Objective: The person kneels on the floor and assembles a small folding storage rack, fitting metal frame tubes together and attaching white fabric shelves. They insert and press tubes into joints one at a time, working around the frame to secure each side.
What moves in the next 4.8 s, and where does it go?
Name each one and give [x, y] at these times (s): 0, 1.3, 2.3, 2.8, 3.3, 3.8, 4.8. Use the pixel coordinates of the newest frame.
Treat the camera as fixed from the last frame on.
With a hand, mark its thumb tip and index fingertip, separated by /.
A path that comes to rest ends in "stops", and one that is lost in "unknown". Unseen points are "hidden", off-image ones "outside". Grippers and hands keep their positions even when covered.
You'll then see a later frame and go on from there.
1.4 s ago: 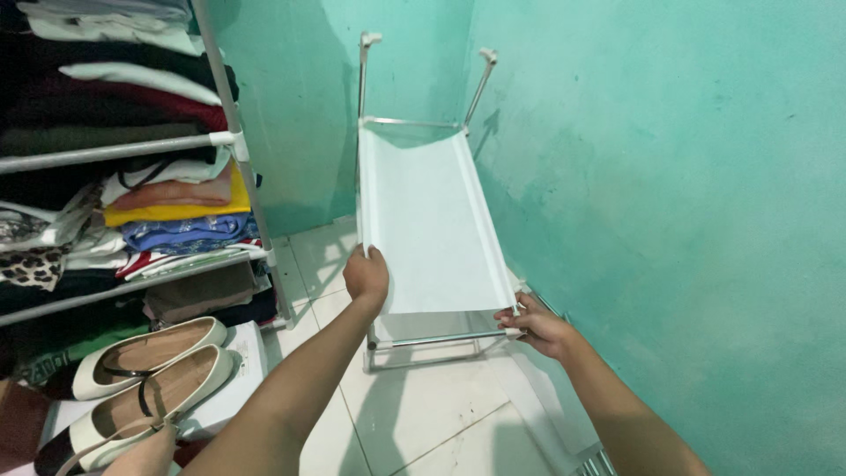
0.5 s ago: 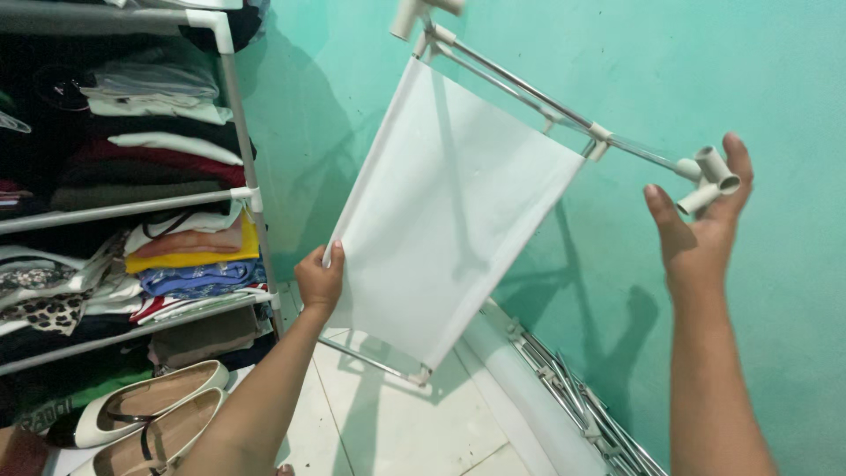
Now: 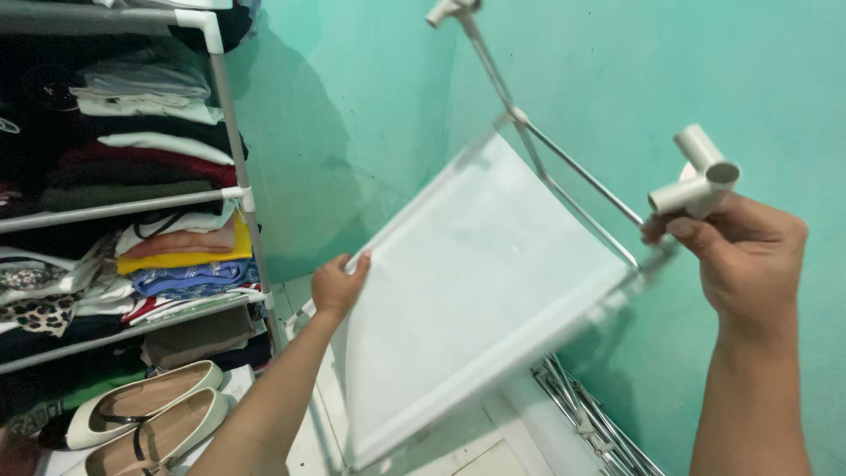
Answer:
metal rack with white fabric shelves: [476, 291] [465, 293] [430, 294] [429, 293] [430, 291] [427, 294] [420, 291]
metal tube with white plastic connector: [668, 238] [547, 254] [413, 346] stops
left hand: [368, 254]/[350, 267] [378, 232]/[380, 220] [423, 392]/[402, 369] [423, 389]/[412, 375] [422, 385]/[413, 374] [431, 389]/[426, 378] [425, 416]/[421, 377]
right hand: [674, 218]/[671, 215] [553, 219]/[547, 242] [403, 338]/[406, 339] [395, 313]/[412, 342] [388, 317]/[410, 337] [466, 288]/[467, 272] [412, 317]/[412, 298]

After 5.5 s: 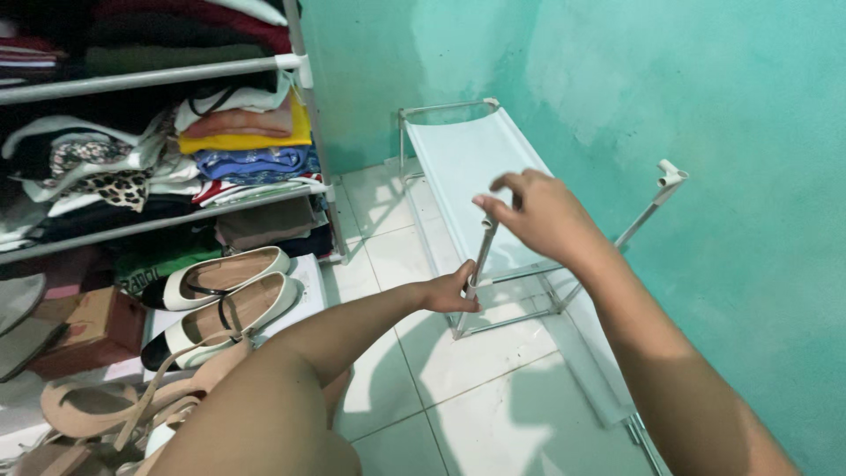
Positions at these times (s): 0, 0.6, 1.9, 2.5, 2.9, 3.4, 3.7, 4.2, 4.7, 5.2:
left hand: [480, 310]/[478, 274] [477, 311]/[475, 276] [486, 308]/[478, 272] [484, 308]/[478, 274] [485, 309]/[480, 275] [485, 303]/[478, 273] [492, 288]/[476, 280] stops
right hand: [480, 203]/[497, 193] [487, 226]/[472, 203] [493, 224]/[492, 216] [493, 218]/[494, 199] [493, 212]/[491, 189] [474, 203]/[511, 218] [487, 199]/[512, 209] [485, 204]/[489, 195] [495, 182]/[503, 189] [455, 206]/[498, 206]

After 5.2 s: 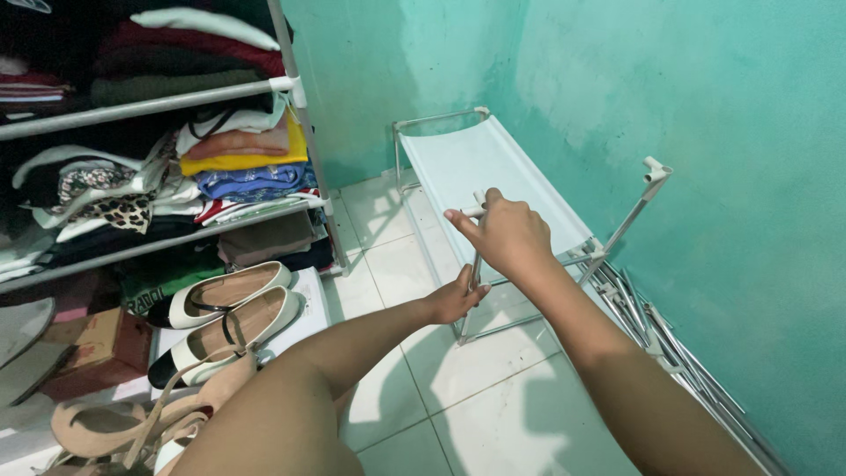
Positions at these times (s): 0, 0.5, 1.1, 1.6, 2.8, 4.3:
right hand: [447, 215]/[489, 213] [487, 244]/[470, 217] [493, 216]/[479, 211] [483, 236]/[488, 225] [509, 206]/[506, 208] [489, 231]/[473, 224]

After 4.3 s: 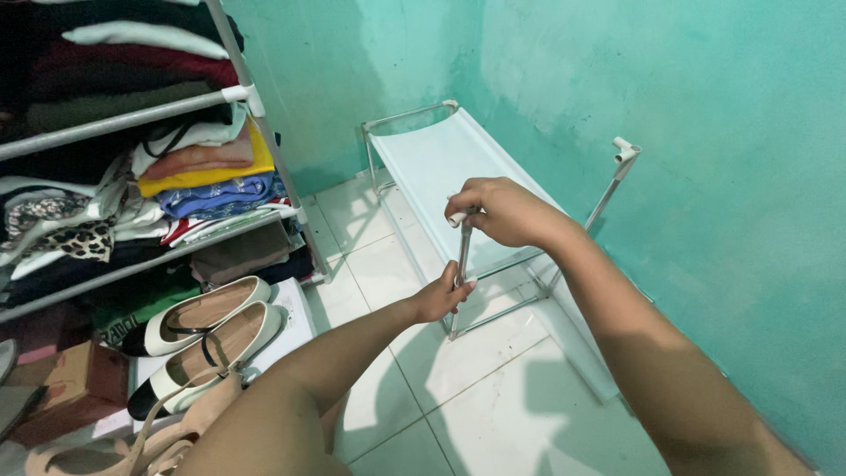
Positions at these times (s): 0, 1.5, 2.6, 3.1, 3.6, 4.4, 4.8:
metal tube with white plastic connector: [464, 247] [464, 248] [469, 244] [470, 245] [481, 243] stops
right hand: [470, 225]/[453, 218] [451, 215]/[457, 202] [444, 209]/[488, 214] [467, 224]/[483, 210] [501, 229]/[488, 209] [489, 200]/[502, 191] [470, 193]/[500, 200]

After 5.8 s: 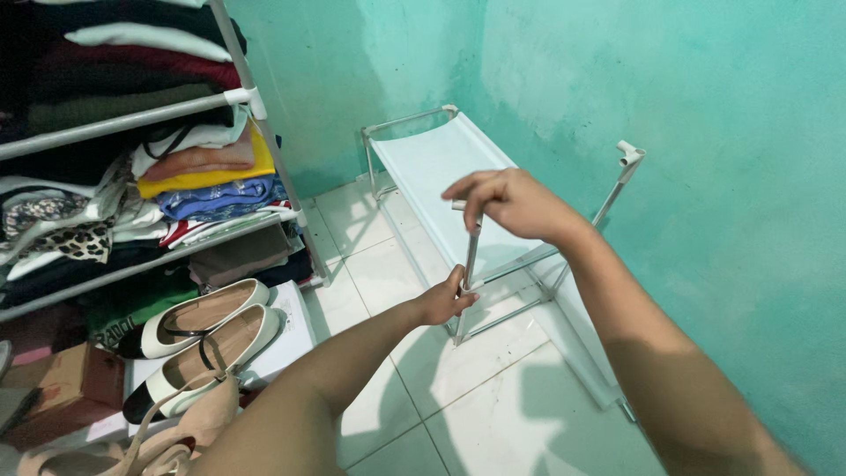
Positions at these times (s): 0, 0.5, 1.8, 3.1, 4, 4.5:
metal tube with white plastic connector: [473, 246] [470, 250] [473, 245] [482, 247] [495, 245] [490, 247]
left hand: [478, 297]/[465, 285] [477, 297]/[464, 285] [478, 295]/[467, 283] [485, 300]/[473, 287] [494, 300]/[483, 286] [492, 299]/[482, 284]
right hand: [485, 213]/[467, 227] [464, 226]/[475, 210] [468, 220]/[491, 203] [501, 219]/[484, 204] [509, 168]/[505, 198] [487, 178]/[497, 211]

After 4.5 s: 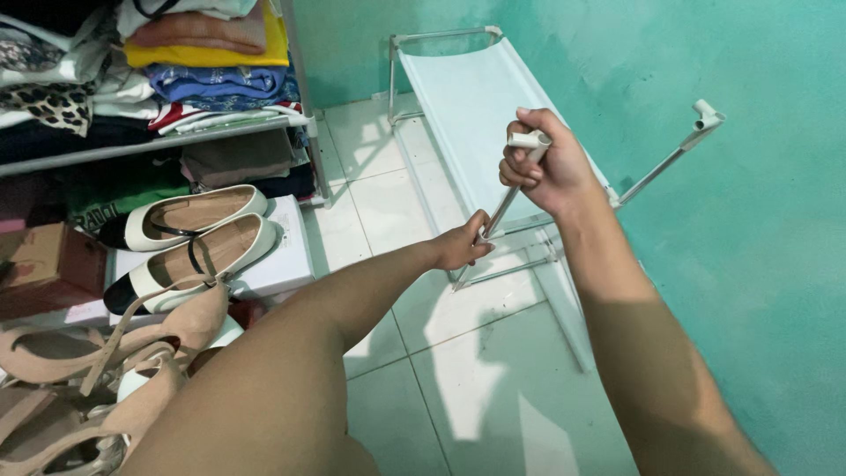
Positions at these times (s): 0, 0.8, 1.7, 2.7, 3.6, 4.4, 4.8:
metal tube with white plastic connector: [512, 192] [503, 182] [500, 189] stops
left hand: [493, 247]/[486, 231] [486, 241]/[482, 210] [486, 243]/[478, 228] [485, 239]/[477, 223] [482, 240]/[482, 214] [483, 242]/[474, 227] [481, 239]/[472, 223]
right hand: [525, 114]/[529, 154] [515, 132]/[528, 117] [533, 106]/[487, 125] [561, 109]/[519, 111] [507, 124]/[513, 116] [492, 116]/[498, 137] [529, 106]/[517, 111]

